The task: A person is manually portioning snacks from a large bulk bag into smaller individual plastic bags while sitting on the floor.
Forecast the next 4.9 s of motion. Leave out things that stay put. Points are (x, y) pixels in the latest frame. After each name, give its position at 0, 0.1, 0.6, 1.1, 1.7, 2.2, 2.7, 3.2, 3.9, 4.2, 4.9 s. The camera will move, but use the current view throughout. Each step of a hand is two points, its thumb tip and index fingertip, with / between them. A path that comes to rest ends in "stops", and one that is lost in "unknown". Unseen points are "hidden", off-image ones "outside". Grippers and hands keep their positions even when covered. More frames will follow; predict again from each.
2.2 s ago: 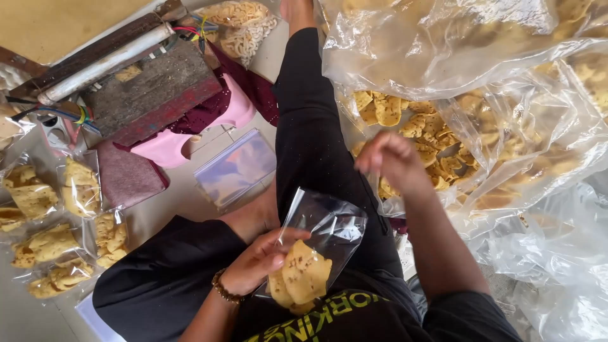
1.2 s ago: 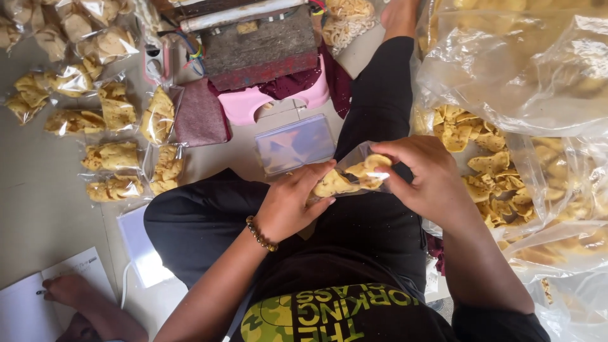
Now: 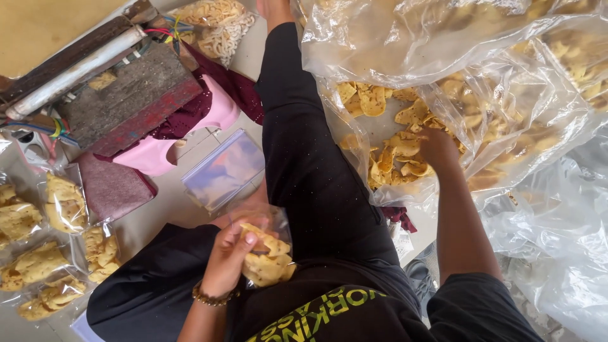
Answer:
small clear bag of chips: (264, 252) (263, 248) (274, 241) (272, 242) (275, 242) (274, 242) (259, 238) (259, 225) (259, 221) (274, 219) (250, 227)
left hand: (256, 235)/(263, 228) (249, 232)/(261, 220) (263, 245)/(270, 202) (274, 257)/(264, 210) (281, 254)/(270, 209) (279, 253)/(270, 209) (259, 248)/(246, 207) (256, 235)/(242, 186) (244, 221)/(241, 187) (264, 222)/(256, 187) (239, 230)/(232, 196)
right hand: (426, 142)/(417, 135) (445, 151)/(438, 141) (426, 143)/(425, 133) (413, 140)/(420, 134) (409, 133)/(409, 125) (405, 135)/(406, 128) (421, 130)/(415, 121) (408, 132)/(402, 124) (425, 139)/(427, 132) (390, 133)/(395, 120) (399, 134)/(400, 126)

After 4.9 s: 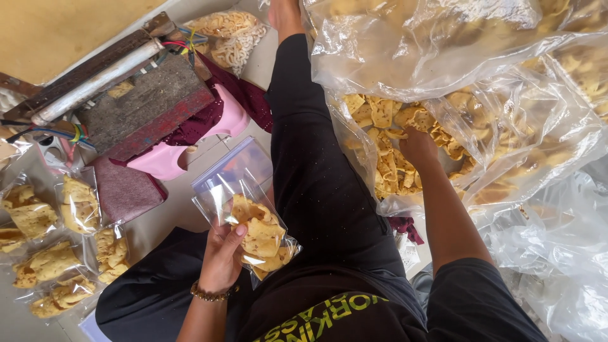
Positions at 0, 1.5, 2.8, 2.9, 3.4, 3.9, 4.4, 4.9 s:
small clear bag of chips: (254, 228) (252, 260) (239, 288) (238, 295) (235, 289) (231, 257) (225, 240) (212, 228)
left hand: (243, 230)/(238, 197) (259, 269)/(242, 223) (261, 289)/(250, 250) (259, 281)/(254, 266) (227, 266)/(240, 245) (186, 242)/(198, 218) (194, 234)/(195, 239) (184, 237)/(189, 232)
right hand: (405, 142)/(406, 134) (383, 145)/(378, 138) (243, 283)/(240, 281) (239, 285)/(236, 285) (249, 243)/(235, 211) (270, 204)/(260, 206) (270, 208)/(276, 206) (242, 218)/(236, 227)

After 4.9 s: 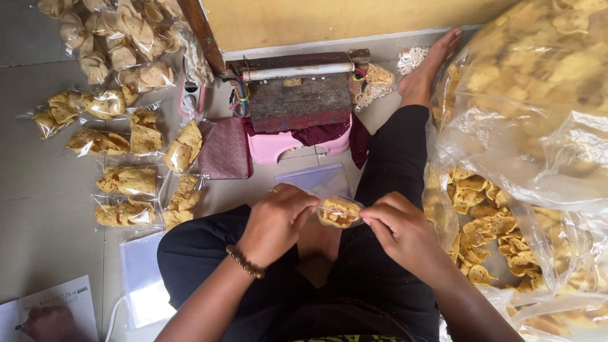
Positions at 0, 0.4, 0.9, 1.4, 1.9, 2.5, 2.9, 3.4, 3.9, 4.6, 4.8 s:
small clear bag of chips: (338, 212) (315, 136) (307, 119) (308, 119) (312, 127) (332, 190) (347, 235) (373, 322) (396, 321) (349, 229) (350, 226)
left hand: (309, 207)/(317, 205) (289, 96)/(290, 102) (275, 81)/(276, 82) (276, 79)/(276, 80) (280, 86)/(282, 86) (319, 167)/(324, 169) (317, 219)/(319, 214) outside outside/(386, 310) (365, 239)/(359, 211) (363, 236)/(359, 213)
right hand: (369, 217)/(361, 221) (343, 87)/(342, 86) (331, 73)/(332, 76) (332, 73)/(334, 76) (337, 79)/(339, 81) (346, 164)/(345, 150) (420, 200)/(417, 203) (364, 339)/(365, 307) (366, 324)/(357, 285) (398, 227)/(391, 221) (394, 229)/(386, 223)

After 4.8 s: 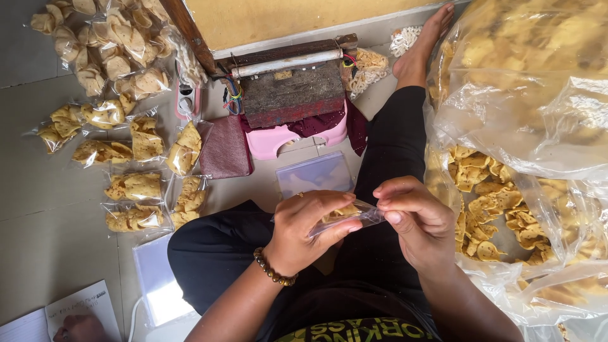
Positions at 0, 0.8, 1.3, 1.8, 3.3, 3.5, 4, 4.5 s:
small clear bag of chips: (344, 214) (333, 220) (313, 181) (296, 118) stops
left hand: (356, 222)/(350, 199) (332, 212)/(333, 213) (294, 145)/(300, 148) (263, 74)/(266, 82) (264, 76)/(264, 78) stops
right hand: (387, 213)/(379, 208) (361, 228)/(372, 196) (343, 141)/(336, 141) (311, 66)/(312, 70) stops

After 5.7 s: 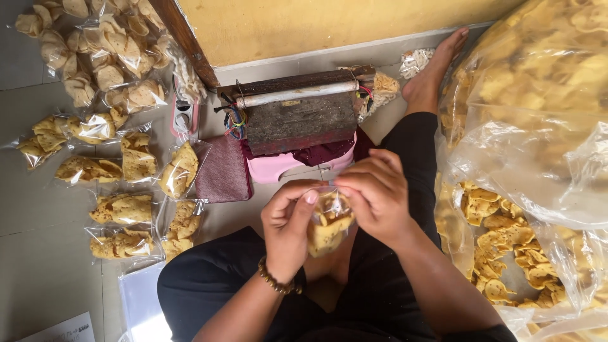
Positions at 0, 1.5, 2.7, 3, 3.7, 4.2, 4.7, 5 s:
small clear bag of chips: (329, 220) outside hidden hidden hidden hidden hidden (57, 204)
small clear plastic bag: hidden hidden (315, 204) (313, 205) (390, 303) (372, 291) (379, 275) (343, 295)
handful of yellow chips: hidden hidden hidden hidden (472, 265) (506, 274) (455, 265) (398, 260)
left hand: (316, 195)/(321, 191) (545, 337)/(542, 336) (302, 231)/(289, 202) (280, 208)/(282, 191) (368, 296)/(370, 257) (340, 270)/(340, 244) (375, 255)/(381, 252) (359, 240)/(366, 240)
right hand: (342, 186)/(335, 181) outside/(346, 321) (448, 261)/(452, 243) (444, 269)/(466, 240) (467, 275)/(476, 250) (511, 272)/(509, 253) (470, 293)/(463, 251) (411, 292)/(406, 257)

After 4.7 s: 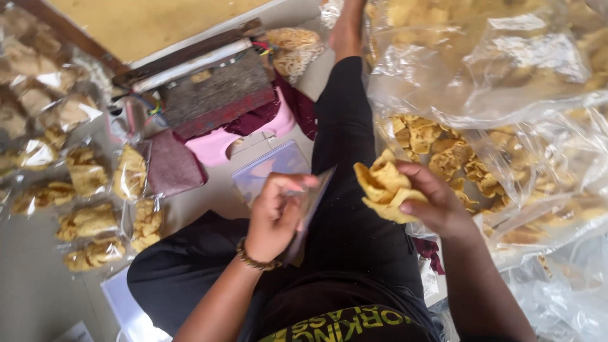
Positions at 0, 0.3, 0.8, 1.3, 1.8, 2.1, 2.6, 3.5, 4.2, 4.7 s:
small clear plastic bag: (306, 214) (285, 242) (280, 243) (284, 246) (285, 246) (281, 243) (258, 192) (305, 215) (289, 230) (287, 239)
handful of yellow chips: (387, 188) (328, 197) (308, 184) (309, 190) (309, 187) (308, 192) (315, 196) (330, 204) (303, 201) (315, 181)
left hand: (300, 197)/(301, 192) (290, 188)/(295, 186) (297, 201)/(291, 167) (290, 195)/(292, 172) (296, 187)/(299, 167) (286, 183)/(296, 170) (289, 197)/(301, 177) (307, 213)/(317, 180) (296, 204)/(297, 164) (302, 233)/(289, 173)
right hand: (402, 209)/(392, 174) (345, 222)/(335, 192) (323, 205)/(305, 177) (324, 209)/(309, 191) (334, 208)/(302, 197) (337, 209)/(304, 205) (346, 207)/(318, 199) (353, 196)/(341, 186) (313, 201)/(297, 180) (329, 199)/(332, 154)

